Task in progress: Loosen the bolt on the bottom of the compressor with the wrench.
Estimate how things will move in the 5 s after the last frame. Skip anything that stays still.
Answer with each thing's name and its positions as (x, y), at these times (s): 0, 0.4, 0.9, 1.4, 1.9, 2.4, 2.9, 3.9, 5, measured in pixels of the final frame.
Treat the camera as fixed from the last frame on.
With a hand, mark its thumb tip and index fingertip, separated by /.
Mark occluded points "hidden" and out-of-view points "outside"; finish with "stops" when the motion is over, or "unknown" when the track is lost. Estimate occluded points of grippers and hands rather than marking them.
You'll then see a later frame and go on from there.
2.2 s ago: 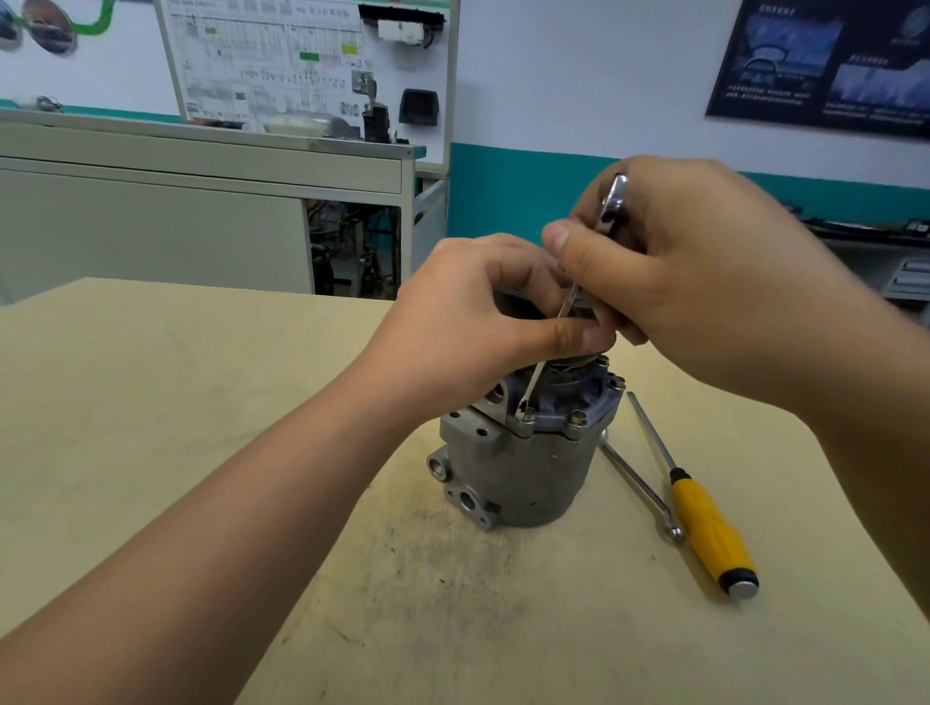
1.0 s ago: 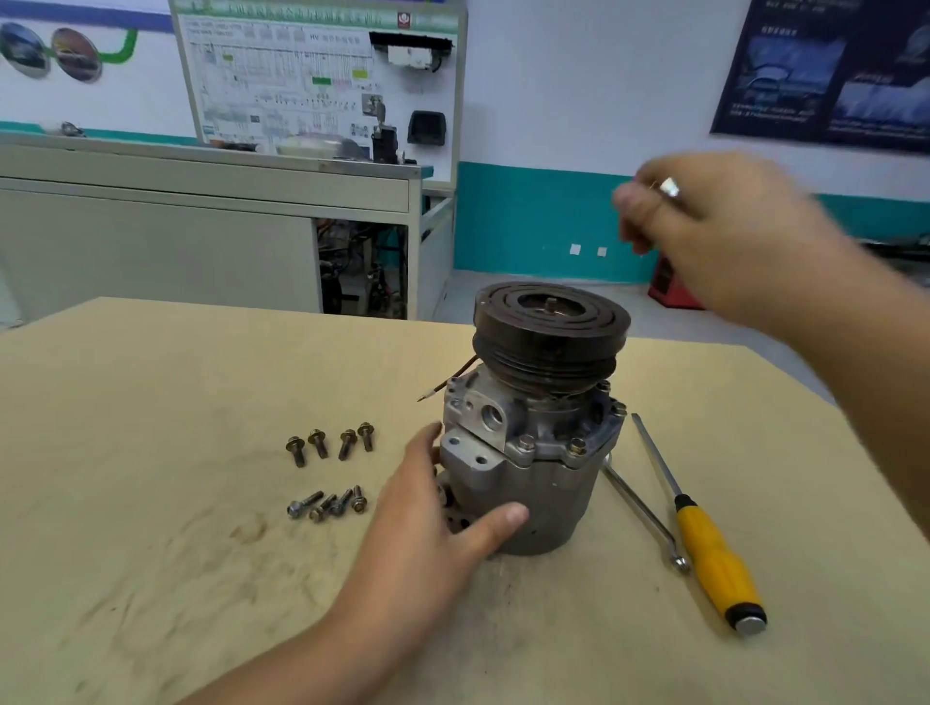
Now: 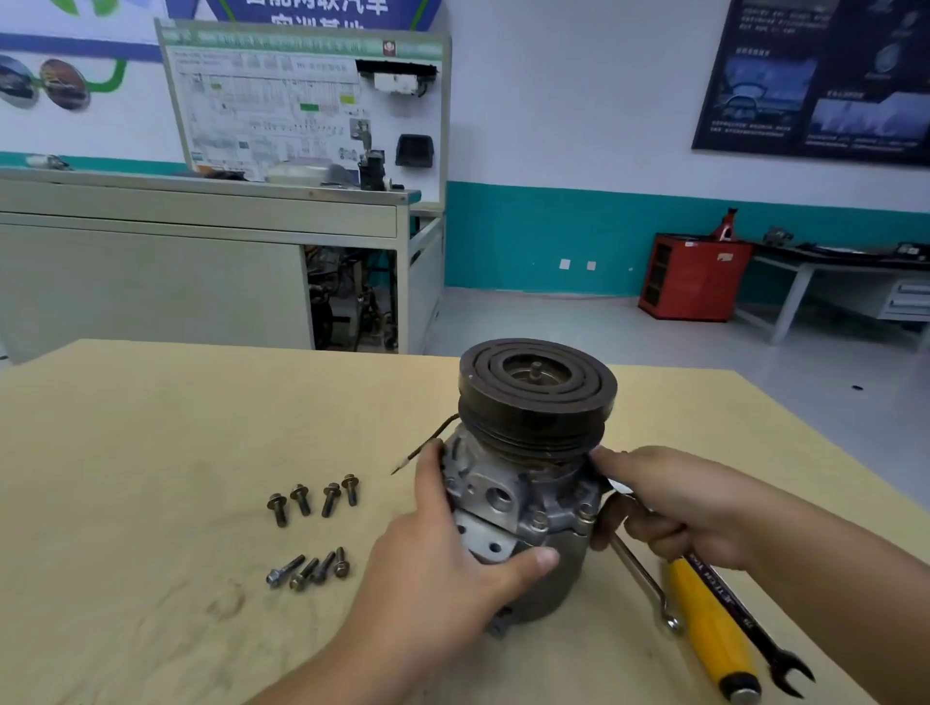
silver open-end wrench: (700, 567) (666, 526) (665, 476) (675, 448) (690, 410) (613, 463) (640, 415) (469, 562) (491, 616)
gray compressor with black pulley: (525, 483) (537, 489) (538, 490) (505, 479) (452, 525) (454, 605) (504, 529) (514, 482) (514, 496)
left hand: (555, 548)/(440, 414) (476, 467)/(424, 456) (512, 492)/(503, 492) (495, 546)/(467, 501) (307, 450)/(425, 586) (379, 599)/(426, 630) (481, 597)/(441, 522) (450, 521)/(467, 558) (491, 526)/(477, 581)
right hand: (576, 439)/(580, 509) (595, 443)/(589, 449) (579, 436)/(588, 454) (515, 419)/(502, 426) (455, 420)/(486, 427) (387, 531)/(426, 470) (456, 477)/(488, 415) (452, 631)/(458, 614) (496, 684)/outside

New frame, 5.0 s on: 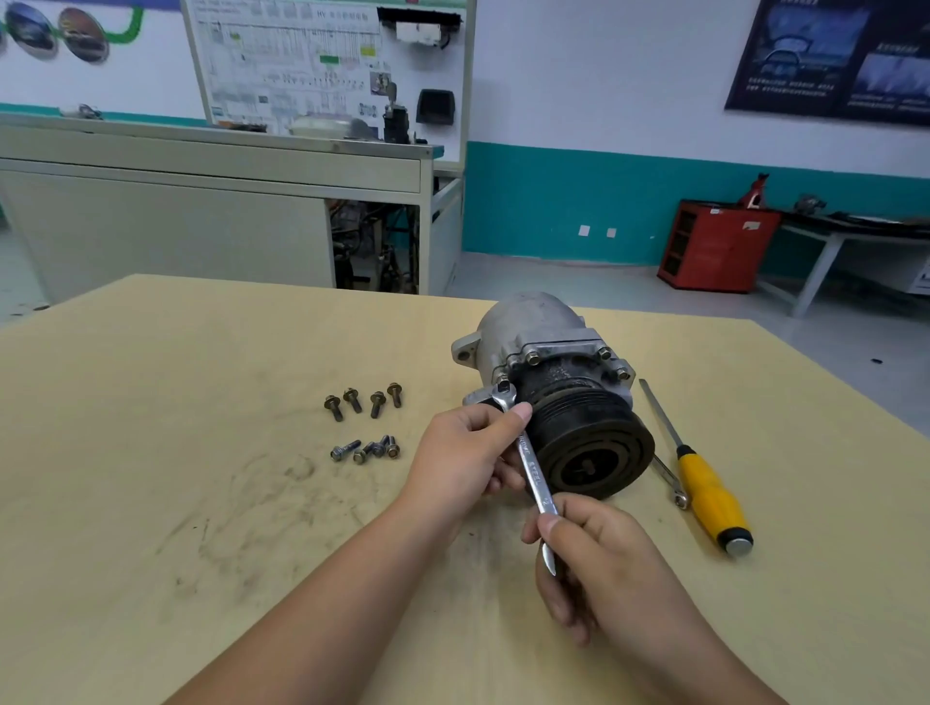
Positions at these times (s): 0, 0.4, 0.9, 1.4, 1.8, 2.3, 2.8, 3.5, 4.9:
silver open-end wrench: (530, 468) (528, 448) (539, 434) (542, 435) (546, 429) (538, 424) (511, 444) (520, 447) (517, 450)
left hand: (530, 404)/(518, 445) (530, 386)/(504, 426) (537, 369)/(511, 411) (534, 372)/(519, 429) (548, 377)/(509, 434) (523, 391)/(513, 430) (508, 406)/(522, 439) (513, 403)/(526, 438) (526, 402)/(496, 443)
right hand: (535, 514)/(521, 542) (536, 491)/(505, 501) (549, 470)/(510, 476) (559, 473)/(514, 474) (550, 452)/(543, 481) (536, 421)/(559, 465) (485, 475)/(462, 475) (500, 488)/(468, 492) (500, 483)/(495, 508)

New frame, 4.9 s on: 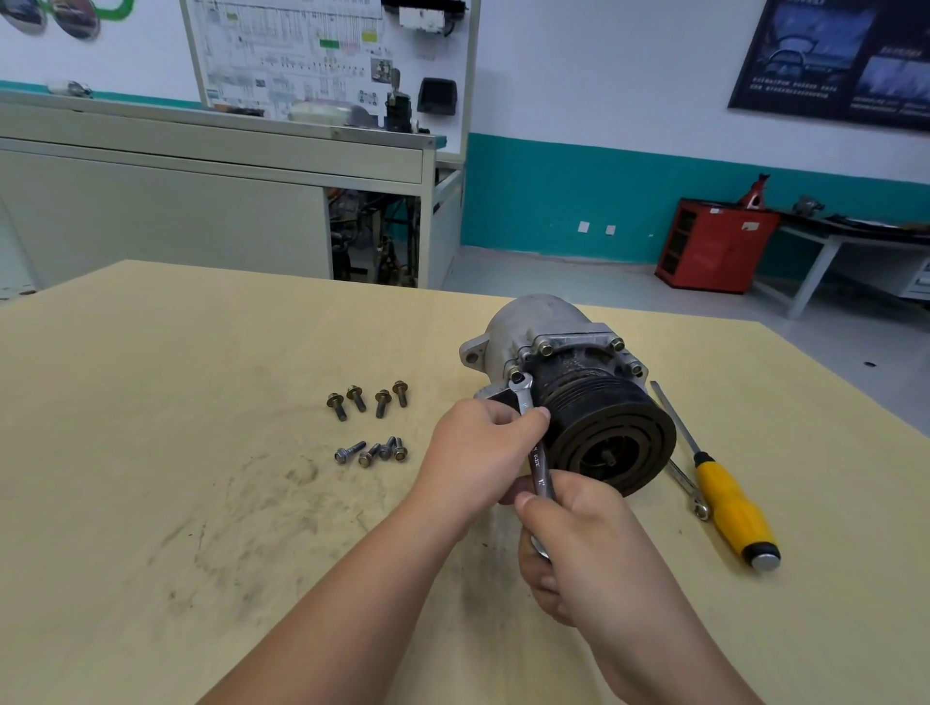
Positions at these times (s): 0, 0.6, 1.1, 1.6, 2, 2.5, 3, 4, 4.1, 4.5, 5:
left hand: (544, 406)/(515, 450) (542, 402)/(504, 450) (549, 398)/(514, 452) (539, 402)/(506, 455) (535, 401)/(504, 450) (538, 401)/(506, 455) (538, 402)/(506, 456) (528, 397)/(504, 456) (523, 395)/(502, 453) (541, 404)/(514, 463) (541, 401)/(511, 457)
right hand: (520, 493)/(515, 520) (529, 489)/(539, 525) (534, 499)/(535, 536) (520, 504)/(530, 544) (520, 494)/(515, 531) (522, 493)/(520, 531) (520, 494)/(528, 538) (530, 481)/(515, 521) (545, 477)/(516, 513) (552, 494)/(528, 535) (547, 491)/(527, 532)

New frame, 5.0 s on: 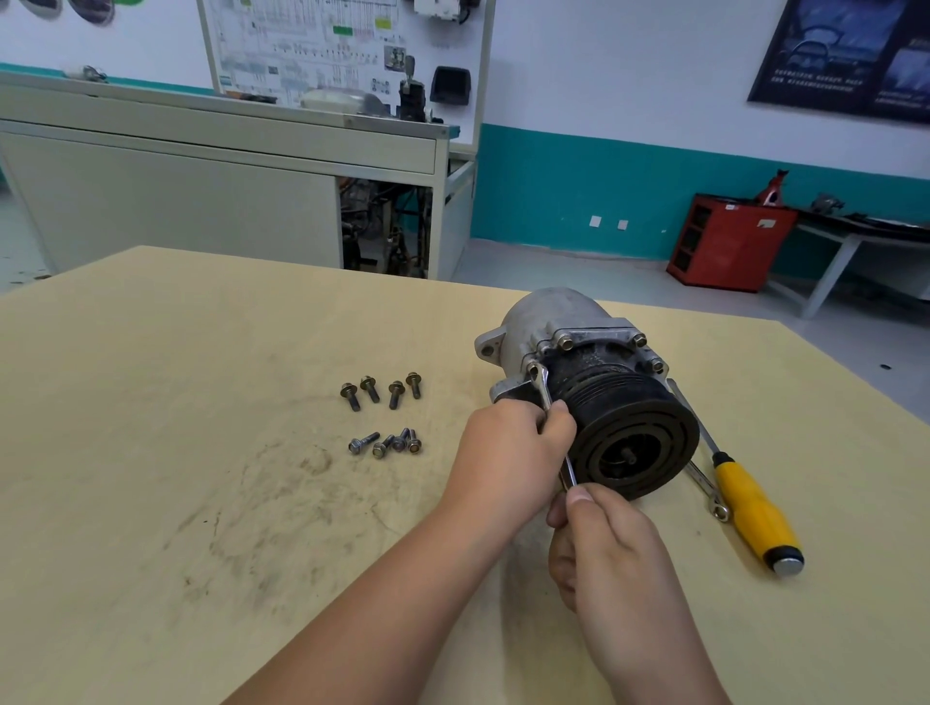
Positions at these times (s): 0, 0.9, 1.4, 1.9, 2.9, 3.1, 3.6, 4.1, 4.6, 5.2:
silver open-end wrench: (567, 459) (562, 456) (581, 439) (566, 432) (563, 452) (560, 447) (564, 452) (577, 440) (552, 436) (547, 454)
left hand: (560, 396)/(529, 453) (545, 384)/(529, 446) (561, 383)/(563, 459) (558, 382)/(540, 438) (582, 385)/(522, 438) (562, 385)/(523, 438) (549, 380)/(540, 449) (578, 378)/(552, 456) (544, 386)/(555, 442) (544, 378)/(524, 445)
right hand: (567, 488)/(545, 529) (561, 485)/(551, 523) (583, 466)/(564, 490) (572, 446)/(570, 457) (563, 473)/(549, 472) (552, 477)/(547, 435) (558, 487)/(561, 534) (579, 457)/(594, 509) (538, 455)/(527, 504) (536, 487)/(537, 509)

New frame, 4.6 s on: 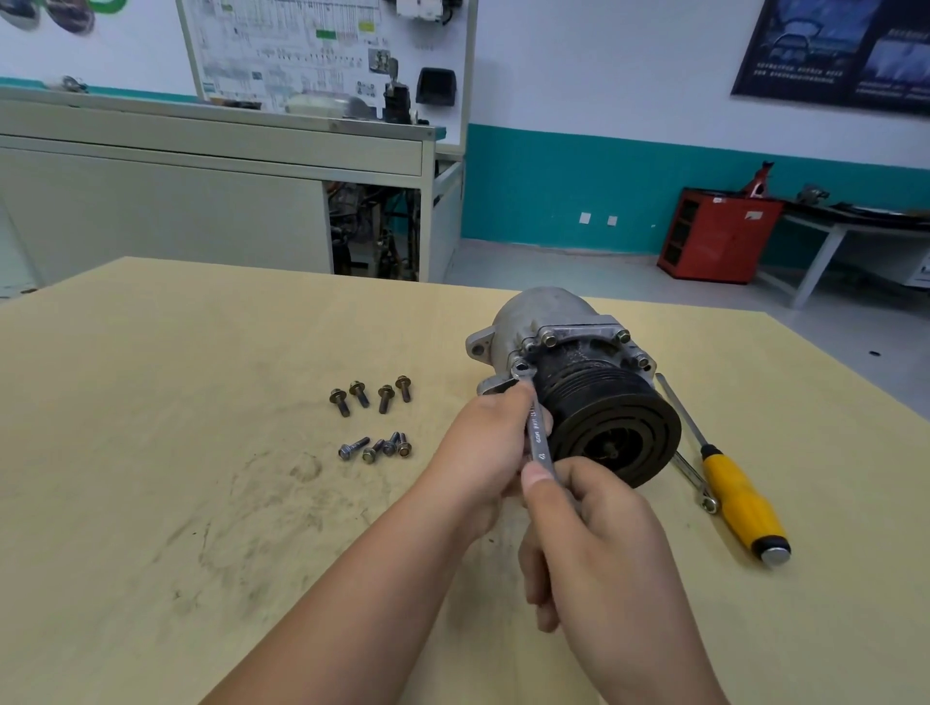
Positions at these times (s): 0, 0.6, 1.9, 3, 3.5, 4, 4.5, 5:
silver open-end wrench: (538, 436) (534, 454) (543, 446) (556, 442) (543, 444) (533, 455) (543, 453) (548, 448)
left hand: (530, 386)/(541, 442) (530, 378)/(511, 445) (533, 382)/(518, 437) (544, 374)/(522, 446) (534, 384)/(526, 437) (524, 376)/(535, 461) (525, 379)/(516, 443) (534, 381)/(510, 432)
right hand: (522, 456)/(513, 505) (521, 488)/(524, 509) (528, 484)/(525, 527) (551, 483)/(556, 510) (529, 478)/(522, 507) (491, 507)/(504, 516) (527, 506)/(541, 537) (523, 551)/(532, 531)

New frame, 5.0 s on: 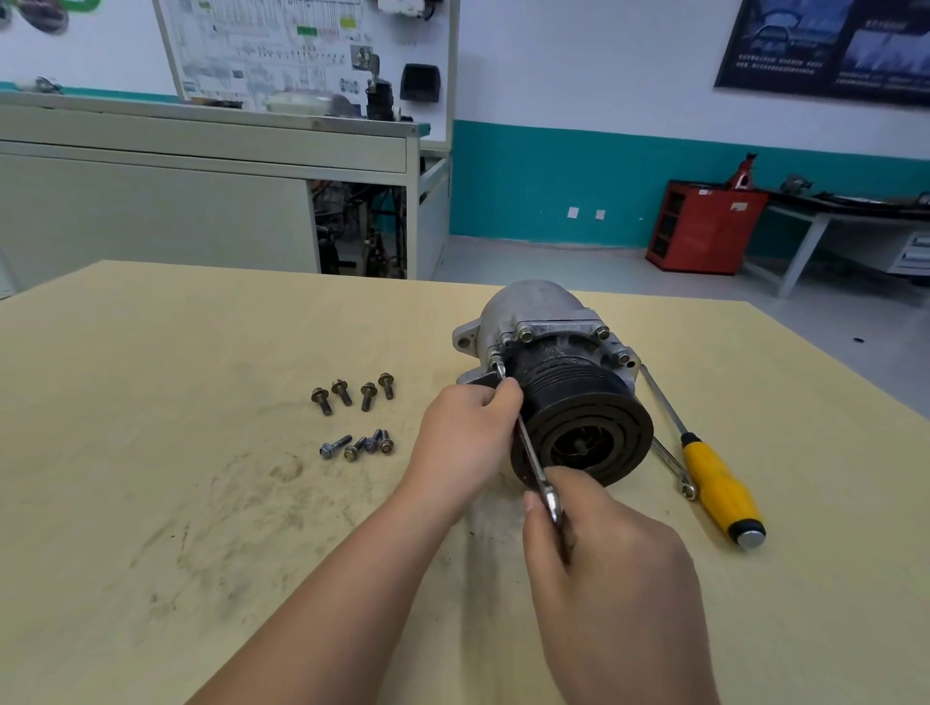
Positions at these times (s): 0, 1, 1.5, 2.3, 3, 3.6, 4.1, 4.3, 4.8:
silver open-end wrench: (525, 440) (517, 448) (511, 444) (507, 451) (505, 445) (500, 449) (519, 447) (510, 451) (506, 443)
left hand: (512, 375)/(488, 426) (502, 373)/(485, 428) (501, 374)/(485, 431) (495, 367)/(477, 430) (497, 373)/(483, 422) (493, 368)/(473, 425) (508, 375)/(479, 428) (499, 386)/(480, 430) (505, 373)/(479, 428)
right hand: (501, 543)/(509, 523) (504, 498)/(508, 532) (486, 489)/(483, 522) (478, 504)/(486, 532) (502, 461)/(466, 507) (469, 508)/(483, 529) (510, 514)/(506, 510) (477, 492)/(514, 469) (461, 503)/(499, 555)

